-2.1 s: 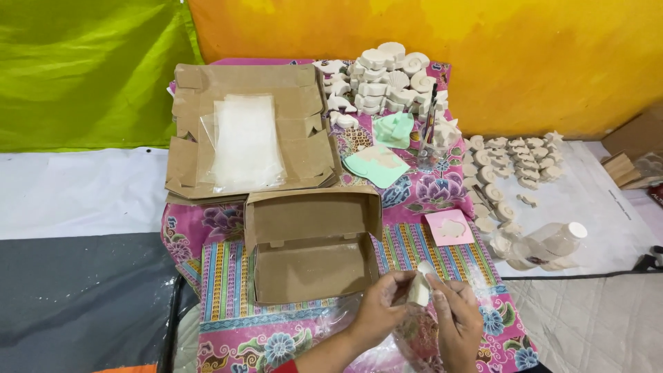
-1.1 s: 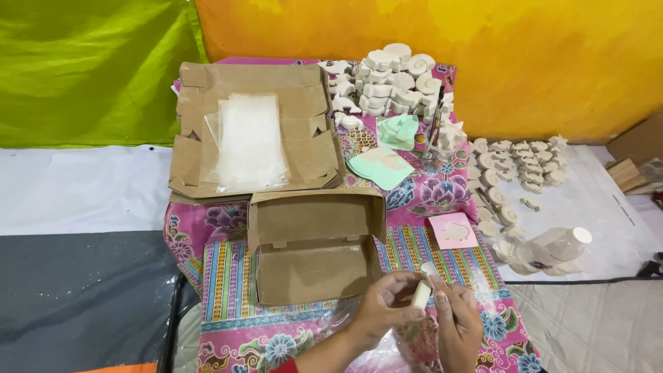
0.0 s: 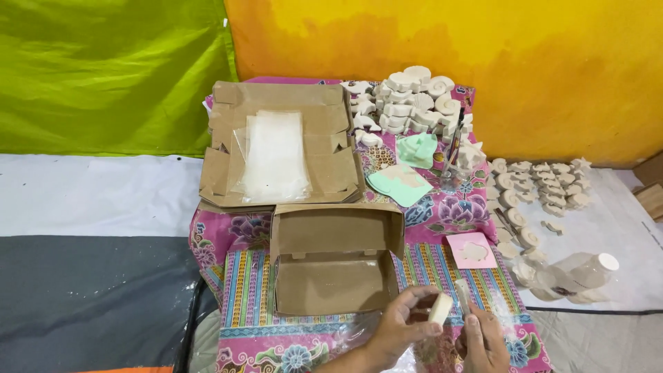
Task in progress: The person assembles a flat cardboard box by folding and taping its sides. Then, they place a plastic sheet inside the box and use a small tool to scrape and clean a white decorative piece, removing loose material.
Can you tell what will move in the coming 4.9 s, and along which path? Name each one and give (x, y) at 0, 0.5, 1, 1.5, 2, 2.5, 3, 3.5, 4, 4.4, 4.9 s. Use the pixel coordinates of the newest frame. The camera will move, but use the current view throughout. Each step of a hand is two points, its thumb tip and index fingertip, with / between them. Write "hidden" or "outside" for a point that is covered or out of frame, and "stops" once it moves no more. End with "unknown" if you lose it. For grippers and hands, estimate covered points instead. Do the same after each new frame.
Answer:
white spiral shell plaster piece: (440, 309) (442, 313) (442, 310) (443, 314) (434, 301) (429, 294) (422, 295) (429, 299) (428, 301) (433, 301) (436, 308)
small metal filing tool: (464, 298) (451, 303) (465, 299) (460, 297) (461, 300) (437, 308) (441, 304) (452, 305) (442, 304) (439, 311) (450, 299)
left hand: (438, 327)/(436, 292) (443, 328)/(439, 297) (441, 330)/(440, 294) (442, 337)/(444, 299) (429, 312)/(431, 284) (415, 294)/(423, 275) (404, 286)/(426, 281) (415, 296)/(423, 279) (425, 305)/(427, 281) (428, 306)/(430, 282) (438, 318)/(436, 289)
right hand: (469, 320)/(465, 302) (449, 325)/(453, 304) (467, 319)/(468, 300) (462, 319)/(464, 297) (465, 318)/(463, 299) (440, 331)/(442, 310) (443, 328)/(447, 307) (451, 326)/(456, 302) (440, 332)/(443, 310) (437, 334)/(441, 313) (450, 321)/(452, 299)

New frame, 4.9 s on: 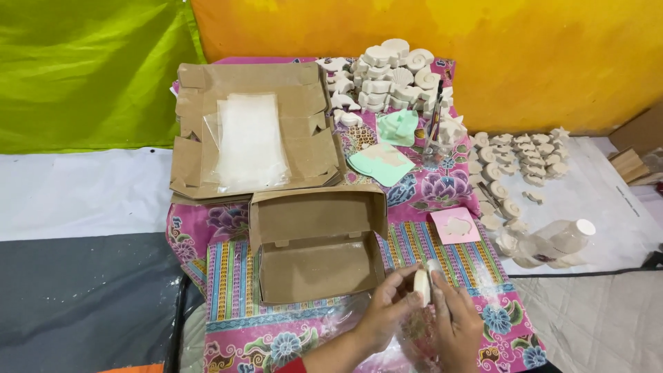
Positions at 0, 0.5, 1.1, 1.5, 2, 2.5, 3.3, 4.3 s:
white spiral shell plaster piece: (422, 287) (420, 287) (410, 280) stops
small metal filing tool: (435, 277) (433, 274) (425, 277) (429, 274) (427, 278) (434, 274) (433, 278) (422, 279)
left hand: (423, 297)/(421, 268) (420, 296)/(419, 267) (405, 279)/(413, 260) (411, 287)/(417, 267) (409, 284)/(416, 267) (405, 280)/(412, 265) (414, 294)/(407, 267) (408, 281)/(413, 262)

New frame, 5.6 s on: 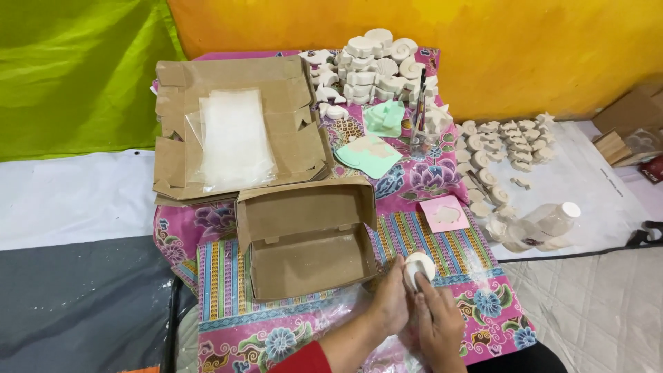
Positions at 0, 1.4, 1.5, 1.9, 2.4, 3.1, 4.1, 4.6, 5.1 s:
small metal filing tool: (418, 279) (438, 270) (439, 273) (432, 284) (425, 285) (439, 276) (437, 280) (436, 281) (451, 284)
left hand: (398, 254)/(429, 256) (406, 267)/(414, 260) (405, 266)/(414, 260) (404, 266)/(414, 258) (406, 268)/(412, 258) (408, 267)/(414, 258) (416, 269)/(422, 264) (420, 273)/(417, 265) (419, 274)/(416, 265)
right hand: (422, 296)/(422, 276) (442, 287)/(443, 267) (444, 290)/(444, 271) (433, 297)/(437, 286) (425, 289)/(434, 282) (441, 280)/(445, 270) (439, 286)/(437, 270) (440, 286)/(440, 273) (450, 288)/(451, 276)

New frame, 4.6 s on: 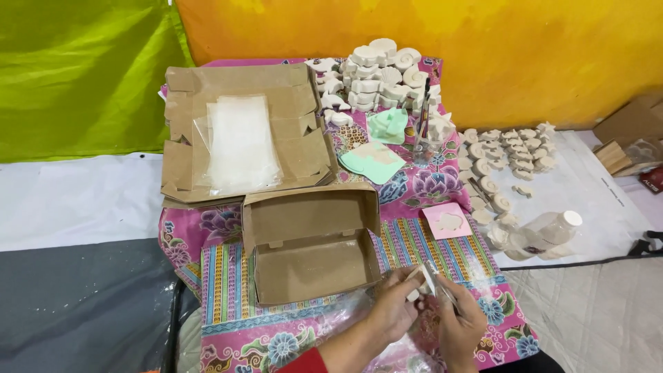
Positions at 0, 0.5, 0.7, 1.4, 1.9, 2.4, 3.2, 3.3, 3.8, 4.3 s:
small metal filing tool: (438, 285) (453, 288) (450, 284) (452, 283) (445, 280) (445, 280) (426, 293) (413, 304) (439, 271) (439, 270)
left hand: (422, 277)/(419, 270) (421, 278)/(418, 270) (423, 278)/(421, 273) (429, 282)/(427, 268) (427, 283)/(435, 271) (439, 308)/(437, 282) (406, 263)/(424, 275) (405, 262)/(426, 276) (402, 261)/(428, 264) (399, 263)/(423, 264)
right hand: (442, 291)/(442, 277) (452, 293)/(452, 280) (445, 287)/(447, 273) (445, 282)/(445, 268) (444, 283)/(444, 269) (444, 282)/(440, 268) (422, 302)/(424, 284) (413, 312)/(415, 294) (440, 281)/(442, 264) (436, 279)/(440, 263)

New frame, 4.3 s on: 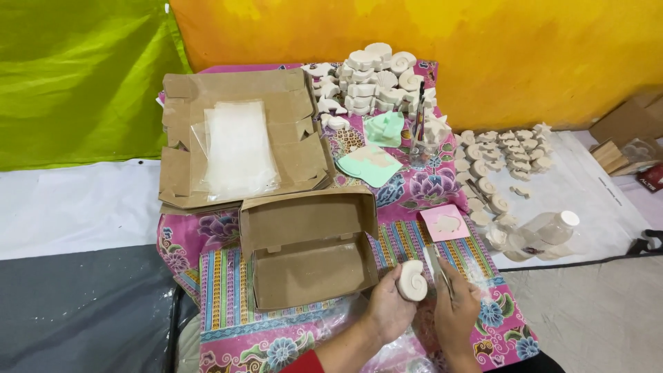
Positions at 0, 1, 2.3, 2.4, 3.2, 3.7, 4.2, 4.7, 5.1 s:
small metal filing tool: (438, 271) (436, 276) (441, 280) (439, 287) (432, 272) (431, 279) (423, 286) (437, 266) (430, 302)
left hand: (398, 265)/(422, 266) (396, 266)/(419, 263) (392, 260)/(416, 261) (397, 261)/(419, 263) (413, 273)/(418, 273) (408, 274)/(415, 271) (395, 261)/(424, 273) (406, 270)/(420, 276) (392, 264)/(416, 258)
right hand: (435, 281)/(439, 265) (432, 287)/(437, 270) (441, 291)/(446, 274) (440, 297)/(444, 279) (435, 282)/(436, 265) (433, 287)/(434, 270) (427, 295)/(429, 286) (434, 272)/(442, 279) (429, 299)/(435, 298)

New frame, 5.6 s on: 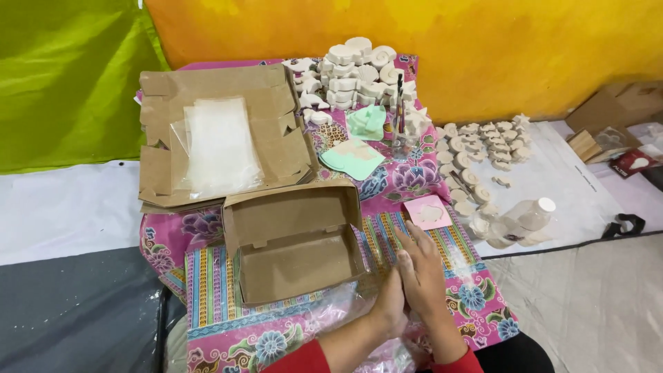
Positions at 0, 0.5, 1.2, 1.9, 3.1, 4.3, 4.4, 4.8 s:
white spiral shell plaster piece: (399, 272) (407, 278) (420, 277) (415, 271) (404, 288) (407, 260) (408, 263) hidden
left hand: (409, 258)/(428, 271) (407, 260)/(416, 273) (436, 290)/(419, 273) (415, 284)/(413, 262) (398, 257)/(420, 264) (412, 259)/(419, 262) (414, 256)/(419, 254) (402, 242)/(422, 245)
right hand: (402, 252)/(394, 229) (418, 263)/(419, 240) (443, 247)/(435, 253) (412, 269)/(414, 262) (412, 234)/(408, 227) (412, 254)/(406, 251) (421, 253)/(412, 246) (411, 267)/(412, 243)

